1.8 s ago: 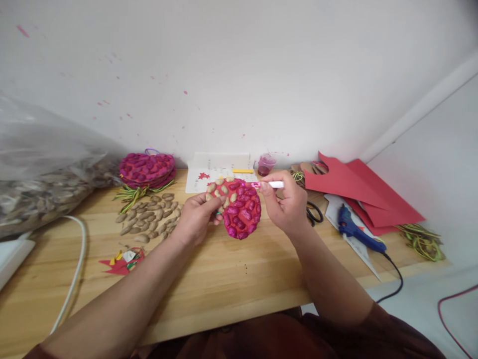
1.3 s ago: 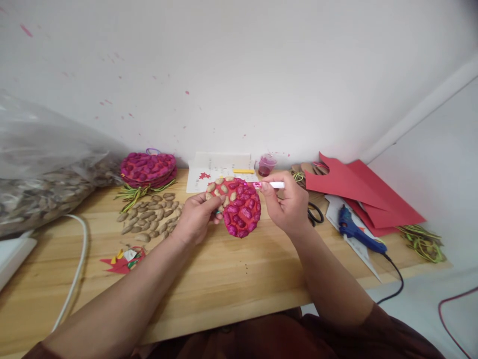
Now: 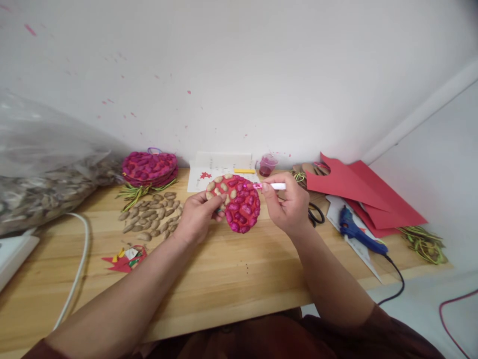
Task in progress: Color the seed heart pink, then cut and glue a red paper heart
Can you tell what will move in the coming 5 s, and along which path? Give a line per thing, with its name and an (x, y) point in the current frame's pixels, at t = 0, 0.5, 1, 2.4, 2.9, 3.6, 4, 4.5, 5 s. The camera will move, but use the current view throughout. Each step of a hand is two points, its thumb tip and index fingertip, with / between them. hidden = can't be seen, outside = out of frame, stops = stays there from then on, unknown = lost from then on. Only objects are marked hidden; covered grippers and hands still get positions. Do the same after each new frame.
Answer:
white-handled paintbrush: (264, 185) (273, 179) (263, 184) (265, 191) (270, 185) (270, 186) (272, 185) (260, 189) (277, 174)
left hand: (231, 196)/(216, 206) (232, 197)/(222, 204) (236, 202)/(225, 213) (230, 200)/(217, 213) (229, 198)/(217, 213) (229, 199)/(218, 213) (229, 199)/(217, 213) (233, 201)/(225, 211) (234, 198)/(224, 206)
right hand: (266, 187)/(265, 185) (276, 179)/(276, 178) (267, 186)/(267, 181) (264, 195)/(262, 188) (271, 190)/(270, 183) (271, 191)/(270, 184) (273, 189)/(273, 182) (262, 194)/(260, 189) (282, 173)/(280, 173)

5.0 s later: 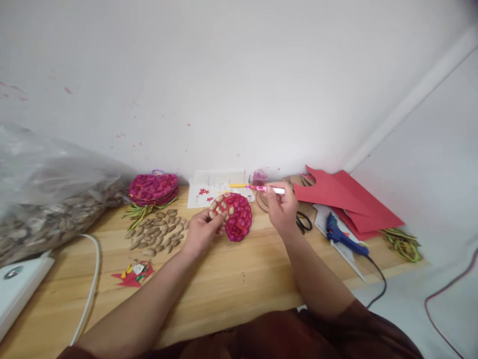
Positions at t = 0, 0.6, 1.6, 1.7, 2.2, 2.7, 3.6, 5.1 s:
white-handled paintbrush: (265, 188) (266, 170) (269, 168) (273, 167) (250, 196) stops
right hand: (269, 188)/(268, 187) (265, 168)/(266, 172) (272, 164)/(273, 167) (276, 162)/(275, 164) (252, 198)/(253, 194) (251, 202)/(249, 198) (249, 203)/(247, 200) (252, 199)/(252, 196)

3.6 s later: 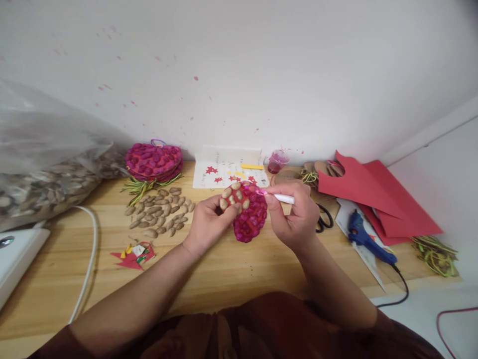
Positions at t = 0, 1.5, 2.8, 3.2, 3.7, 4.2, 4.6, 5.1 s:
white-handled paintbrush: (270, 193) (269, 187) (280, 194) (283, 192) stops
right hand: (270, 196)/(268, 194) (273, 191)/(273, 187) (279, 198)/(280, 192) (282, 197)/(283, 192) (286, 191)/(287, 188) (286, 191)/(287, 190) (285, 192)/(287, 189) (283, 194)/(284, 192)

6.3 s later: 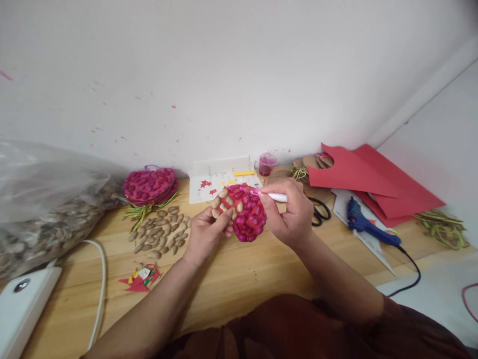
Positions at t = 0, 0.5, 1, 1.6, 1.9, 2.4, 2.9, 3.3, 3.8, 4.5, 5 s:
white-handled paintbrush: (264, 194) (263, 195) (263, 195) (258, 197) (256, 197) (257, 197) (254, 198) (255, 198) (255, 198) (250, 204) (248, 204)
right hand: (264, 196)/(262, 194) (262, 197)/(261, 194) (263, 197)/(260, 194) (258, 199)/(255, 198) (255, 199)/(254, 198) (256, 198)/(253, 196) (254, 200)/(251, 199) (254, 199)/(252, 198) (256, 199)/(254, 197) (251, 206)/(249, 202) (250, 210)/(245, 208)

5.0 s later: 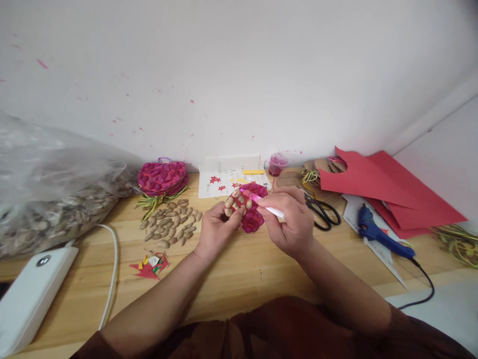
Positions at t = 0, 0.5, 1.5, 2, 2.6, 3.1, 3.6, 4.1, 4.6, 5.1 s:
white-handled paintbrush: (261, 202) (264, 206) (294, 151) (282, 157) (272, 177) (256, 200) (254, 201) (258, 199) (258, 200) (266, 194)
left hand: (245, 208)/(238, 221) (242, 207)/(234, 222) (238, 203)/(232, 213) (240, 202)/(233, 214) (237, 206)/(227, 220) (238, 207)/(225, 224) (238, 207)/(224, 223) (239, 208)/(226, 225) (239, 209)/(228, 226) (239, 208)/(230, 224)
right hand: (262, 208)/(259, 205) (265, 208)/(264, 205) (295, 147)/(295, 149) (279, 155)/(283, 158) (278, 174)/(278, 172) (257, 202)/(253, 197) (255, 203)/(252, 199) (260, 202)/(256, 197) (259, 202)/(256, 198) (266, 196)/(266, 192)

